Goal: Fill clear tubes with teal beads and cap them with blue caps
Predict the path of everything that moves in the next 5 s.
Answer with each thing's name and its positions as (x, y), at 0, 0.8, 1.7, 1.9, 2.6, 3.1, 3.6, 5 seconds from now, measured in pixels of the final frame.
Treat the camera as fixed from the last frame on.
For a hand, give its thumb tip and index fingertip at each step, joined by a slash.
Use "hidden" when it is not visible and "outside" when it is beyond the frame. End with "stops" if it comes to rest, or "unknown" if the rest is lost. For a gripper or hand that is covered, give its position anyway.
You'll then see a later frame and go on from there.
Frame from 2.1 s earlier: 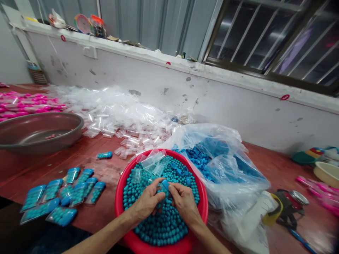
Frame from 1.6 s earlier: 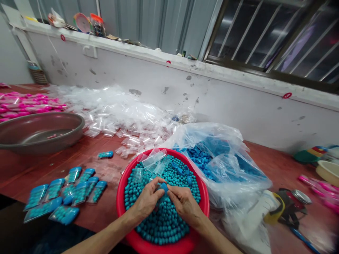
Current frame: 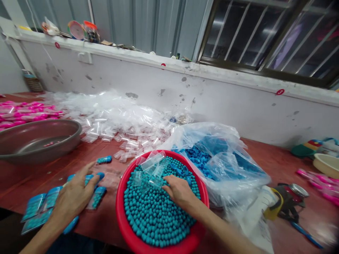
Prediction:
clear tube of teal beads: hidden (161, 204) (170, 203) (168, 197) (165, 208) (159, 199) (157, 196) (166, 200)
blue cap: hidden hidden hidden hidden hidden hidden (176, 192) (167, 190)
right hand: (164, 187)/(163, 182) (161, 224)/(164, 207) (171, 196)/(164, 196) (173, 189)/(167, 187) (170, 217)/(172, 213) (173, 173)/(171, 172) (181, 185)/(172, 182) (171, 193)/(169, 196)

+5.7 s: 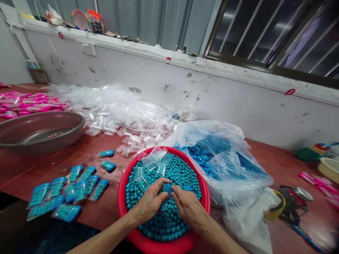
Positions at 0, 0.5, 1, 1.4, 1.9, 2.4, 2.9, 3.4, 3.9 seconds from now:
clear tube of teal beads: (165, 195) (165, 197) (164, 195) (164, 191) (163, 193) (94, 171) (105, 178) stops
blue cap: (167, 188) (168, 189) (167, 187) (166, 183) (163, 185) (137, 181) (111, 176) stops
clear tube of teal beads: hidden hidden hidden hidden hidden hidden hidden (153, 193) (163, 195)
left hand: (169, 193)/(172, 183) (169, 195)/(172, 184) (169, 191)/(170, 185) (167, 190)/(169, 178) (166, 191)/(170, 186) (104, 164)/(102, 156) (134, 179)/(142, 173) (157, 172)/(163, 167) (170, 189)/(170, 190)
right hand: (172, 194)/(169, 196) (173, 195)/(171, 197) (175, 192)/(173, 183) (163, 203)/(166, 179) (157, 206)/(161, 185) (156, 189)/(155, 183) (162, 195)/(159, 187) (154, 206)/(152, 193) (163, 195)/(159, 186)

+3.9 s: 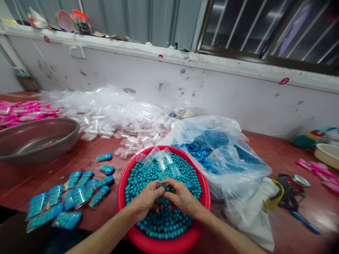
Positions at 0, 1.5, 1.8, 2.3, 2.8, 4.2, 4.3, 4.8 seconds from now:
blue cap: hidden (175, 181) (174, 184) (170, 188) (165, 179) hidden hidden hidden
right hand: (163, 194)/(158, 185) (173, 184)/(173, 181) (183, 186)/(179, 185) (170, 186)/(168, 192) (168, 182)/(164, 180) (166, 184)/(163, 187) (165, 187)/(163, 189) (166, 184)/(161, 188)

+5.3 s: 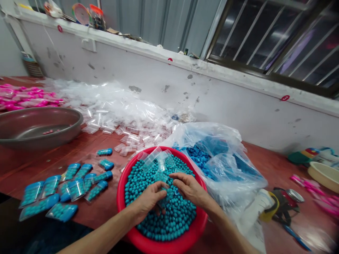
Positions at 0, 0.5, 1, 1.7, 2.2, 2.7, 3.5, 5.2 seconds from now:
clear tube of teal beads: (162, 197) (166, 195) (163, 193) (164, 193) (163, 195) (163, 193) (160, 192) (95, 165)
blue cap: hidden hidden hidden (168, 184) (166, 189) (166, 187) (160, 184) (99, 163)
left hand: (170, 190)/(169, 189) (169, 189)/(170, 187) (169, 186)/(167, 186) (171, 192)/(170, 182) (170, 190)/(169, 182) (170, 191)/(170, 181) (166, 186)/(169, 184) (167, 185)/(169, 187)
right hand: (173, 181)/(167, 178) (175, 184)/(168, 182) (181, 187)/(180, 190) (174, 189)/(168, 195) (173, 197)/(168, 199) (169, 191)/(168, 176) (153, 213)/(160, 180) (164, 194)/(162, 182)

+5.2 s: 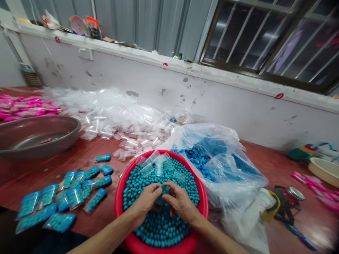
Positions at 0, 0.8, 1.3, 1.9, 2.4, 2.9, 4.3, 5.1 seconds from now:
clear tube of teal beads: (162, 195) (163, 195) (162, 195) (158, 197) (163, 191) (167, 189) (169, 183) (168, 183)
handful of blue caps: hidden hidden hidden hidden hidden hidden (195, 159) (187, 172)
left hand: (165, 189)/(167, 191) (165, 187)/(163, 192) (165, 187)/(161, 193) (163, 186)/(160, 192) (169, 181)/(166, 184) (173, 179)/(169, 185) (173, 175)/(171, 178) (172, 175)/(170, 178)
right hand: (162, 198)/(160, 186) (193, 160)/(192, 152) (191, 162)/(191, 160) (191, 159)/(188, 156) (170, 169)/(166, 162) (187, 161)/(187, 158) (189, 155)/(189, 146) (182, 165)/(179, 160)

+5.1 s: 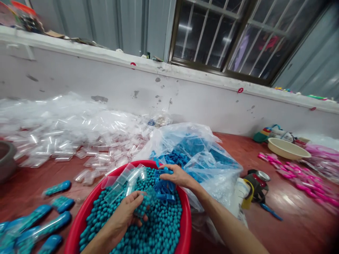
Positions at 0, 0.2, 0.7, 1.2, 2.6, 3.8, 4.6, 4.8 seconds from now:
clear tube of teal beads: (145, 204) (145, 203) (143, 202) (141, 209) (134, 238) (135, 237) (133, 231) (132, 229)
handful of blue caps: (166, 183) (164, 191) (158, 189) stops
blue cap: hidden hidden hidden (156, 200) (140, 221) (139, 222) (134, 219) (131, 218)
left hand: (147, 192)/(148, 194) (147, 191)/(148, 192) (146, 192)/(146, 193) (144, 206)/(145, 201) (142, 233)/(143, 227) (140, 226)/(144, 208) (136, 226)/(141, 215) (137, 225)/(141, 214)
right hand: (160, 176)/(156, 170) (156, 182)/(153, 173) (161, 174)/(159, 164) (165, 201)/(161, 200) (143, 216)/(139, 217) (149, 218)/(146, 197) outside/(133, 214) outside/(133, 211)

